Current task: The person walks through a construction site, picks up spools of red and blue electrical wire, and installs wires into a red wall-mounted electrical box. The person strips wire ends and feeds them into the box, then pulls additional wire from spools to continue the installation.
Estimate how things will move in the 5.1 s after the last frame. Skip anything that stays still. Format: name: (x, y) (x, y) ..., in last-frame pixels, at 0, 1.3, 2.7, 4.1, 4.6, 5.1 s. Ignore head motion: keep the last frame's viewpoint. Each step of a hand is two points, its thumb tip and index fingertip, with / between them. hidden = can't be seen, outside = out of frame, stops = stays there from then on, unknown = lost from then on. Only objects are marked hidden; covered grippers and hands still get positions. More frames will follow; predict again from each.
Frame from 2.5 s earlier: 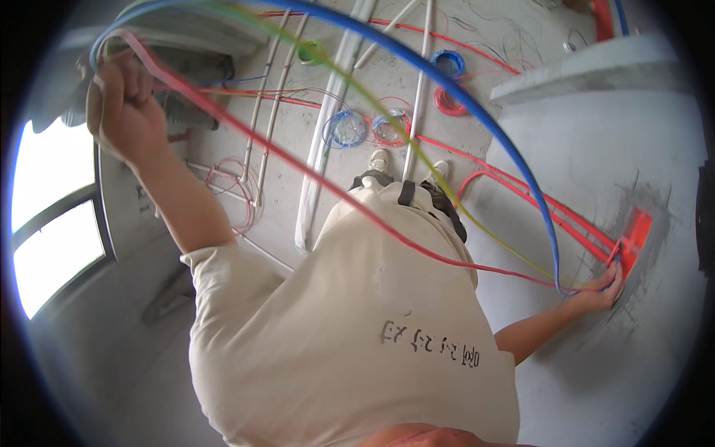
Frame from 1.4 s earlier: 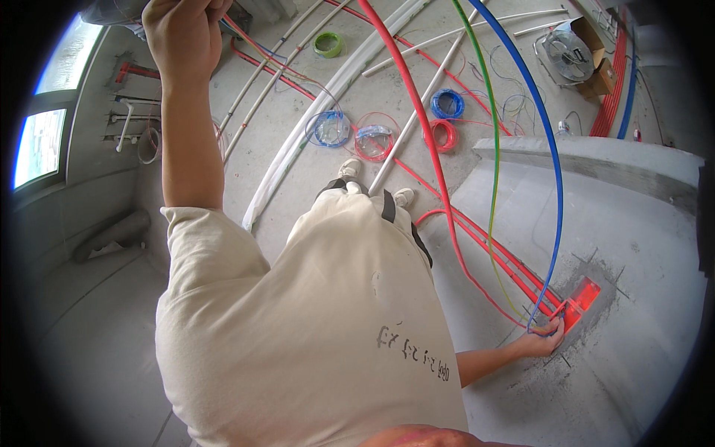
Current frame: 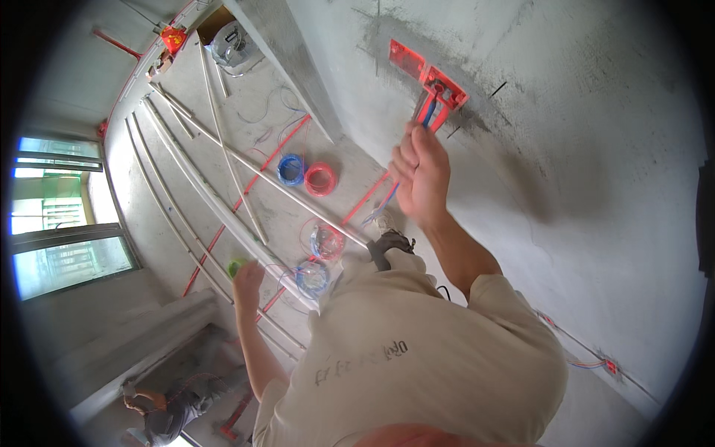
bundle of red, blue and green wires: (425, 123) (417, 143) (405, 141) (399, 142) (400, 146) (403, 147)
left hand: (260, 273)/(258, 267) (410, 155)/(417, 158) (393, 146)/(400, 154) (386, 149)/(394, 161) (386, 154)/(393, 164) (386, 153)/(400, 166)
right hand: (417, 132)/(401, 133) (426, 140)/(418, 132) (417, 143)/(414, 136) (434, 170)/(434, 173) (413, 243)/(410, 238) (420, 141)/(395, 136)

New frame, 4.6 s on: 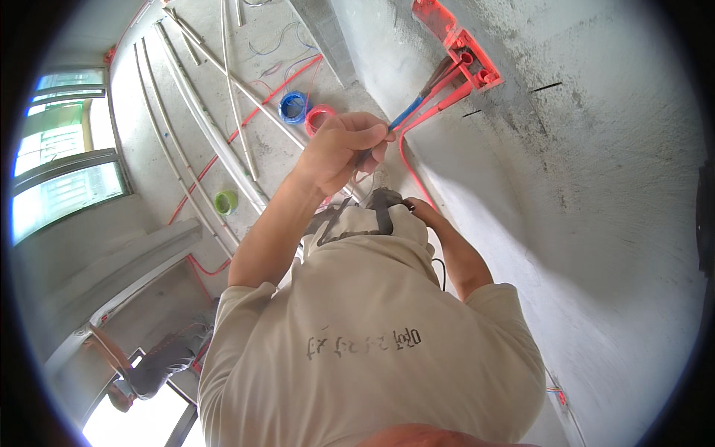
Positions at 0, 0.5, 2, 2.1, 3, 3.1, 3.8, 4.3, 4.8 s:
bundle of red, blue and green wires: (402, 116) (405, 118) (441, 106) (440, 105) (406, 130) (407, 124) (411, 126) (406, 134) (403, 124)
left hand: (382, 122)/(389, 135) (381, 123)/(395, 142) (423, 124)/(414, 123) (427, 125)/(418, 123) (353, 135)/(330, 120) (372, 132)/(364, 115) (402, 128)/(402, 124) (405, 123)/(404, 121) (398, 118)/(397, 119)
right hand: (403, 212)/(401, 205) (428, 116)/(400, 102) (437, 106)/(437, 116) (441, 104)/(442, 118) (434, 112)/(429, 115) (429, 108)/(428, 117) (422, 110)/(433, 131) (415, 111)/(419, 121) (409, 106)/(419, 126)

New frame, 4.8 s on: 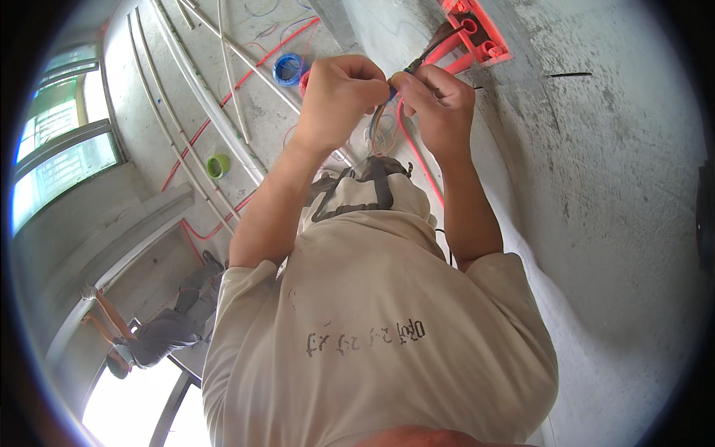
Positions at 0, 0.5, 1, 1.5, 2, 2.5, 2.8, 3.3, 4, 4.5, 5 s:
bundle of red, blue and green wires: (388, 97) (380, 96) (389, 90) (387, 101) (410, 95) (437, 74) (428, 68) (415, 98) (360, 121) (396, 83) (390, 86)
left hand: (382, 90)/(381, 91) (362, 96)/(372, 93) (380, 96)/(377, 93) (377, 96)/(382, 96) (390, 116)/(384, 98) (418, 85)/(407, 82) (418, 83)/(408, 80) (399, 100)/(394, 92) (421, 123)/(421, 92) (378, 107)/(382, 101) (372, 113)/(367, 110)
right hand: (396, 76)/(407, 99) (400, 74)/(397, 91) (396, 78)/(405, 97) (401, 81)/(406, 102) (409, 105)/(394, 79) (406, 85)/(410, 84) (409, 71)/(415, 77) (419, 102)/(420, 115) (430, 118)/(437, 106) (396, 94)/(386, 75) (388, 98)/(386, 100)

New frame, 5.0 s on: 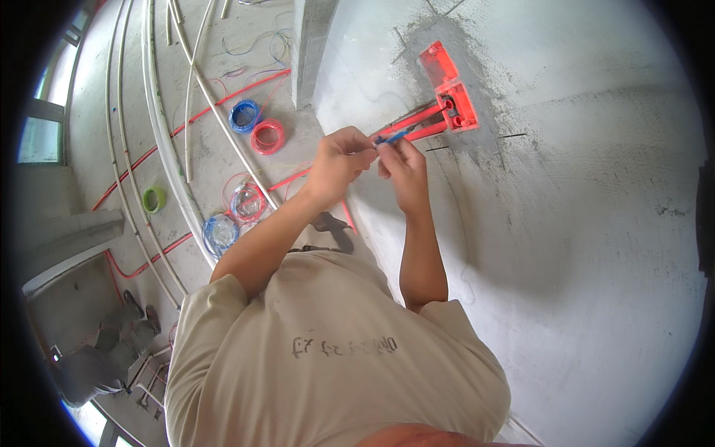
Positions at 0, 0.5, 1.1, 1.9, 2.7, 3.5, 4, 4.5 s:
bundle of red, blue and green wires: (390, 139) (378, 157) (390, 146) (387, 135) (381, 144) (384, 146) (390, 148) (375, 148)
left hand: (374, 156)/(371, 153) (371, 166)/(381, 161) (377, 158)/(386, 148) (370, 160)/(367, 148) (365, 149)/(363, 150) (372, 156)/(372, 158) (367, 154)/(367, 152) (361, 161)/(360, 160)
right hand: (386, 147)/(380, 150) (382, 133)/(394, 146) (400, 142)/(388, 134) (358, 160)/(374, 162) (397, 154)/(390, 158) (401, 152)/(411, 132) (397, 163)/(386, 167) (315, 184)/(301, 157)

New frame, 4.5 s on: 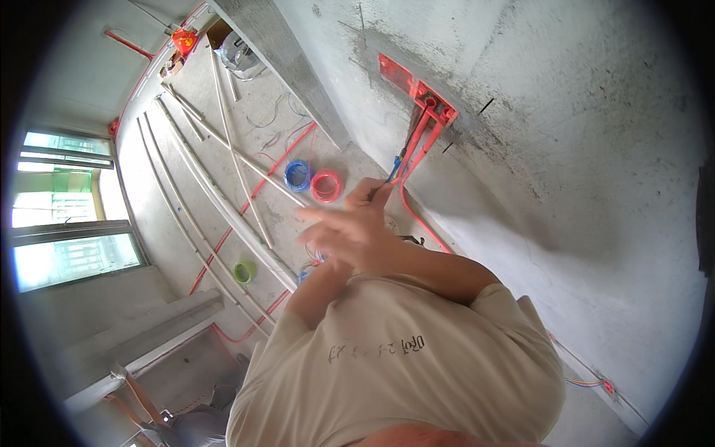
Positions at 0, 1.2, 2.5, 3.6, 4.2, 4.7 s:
bundle of red, blue and green wires: (393, 171) (397, 165) (288, 245) hidden hidden hidden
blue wire coil in clear plastic wrap: (306, 274) (306, 274) (306, 274) (312, 282) (329, 286) (307, 321)
left hand: (385, 188)/(384, 188) (395, 194)/(393, 186) (262, 246)/(261, 243) (310, 301)/(306, 297) (316, 290)/(315, 290) (302, 332)/(304, 329)
right hand: (327, 236)/(312, 216) (338, 179)/(342, 174) (395, 214)/(409, 185) (358, 271)/(362, 268) (337, 271)/(339, 271) (329, 259)/(326, 254)

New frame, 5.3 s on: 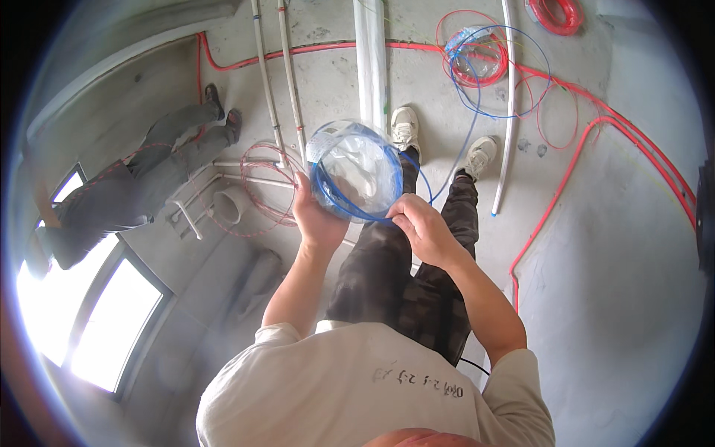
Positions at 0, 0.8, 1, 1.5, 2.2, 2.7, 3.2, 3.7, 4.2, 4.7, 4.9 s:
blue wire coil in clear plastic wrap: (354, 171) (362, 171) (357, 168) (388, 212) (362, 244) (181, 277) (198, 213) (265, 185) (338, 177) (370, 186) (320, 171)
left hand: (306, 174)/(332, 160) (338, 199)/(338, 186) (326, 208)/(333, 189) (338, 244)/(361, 212) (320, 277)/(326, 259) (151, 297)/(152, 289) (172, 250)/(168, 241) (254, 221)/(244, 212) (316, 203)/(322, 182) (355, 218)/(340, 187) (302, 215)/(291, 180)
right hand: (395, 220)/(393, 216) (367, 289)/(363, 281) (396, 297)/(390, 275) (406, 250)/(438, 210) (447, 169)/(456, 143) (447, 252)/(458, 249) (446, 285)/(453, 292) (497, 178)/(492, 169) (414, 266)/(408, 253) (389, 259)/(384, 239) (431, 278)/(419, 262)

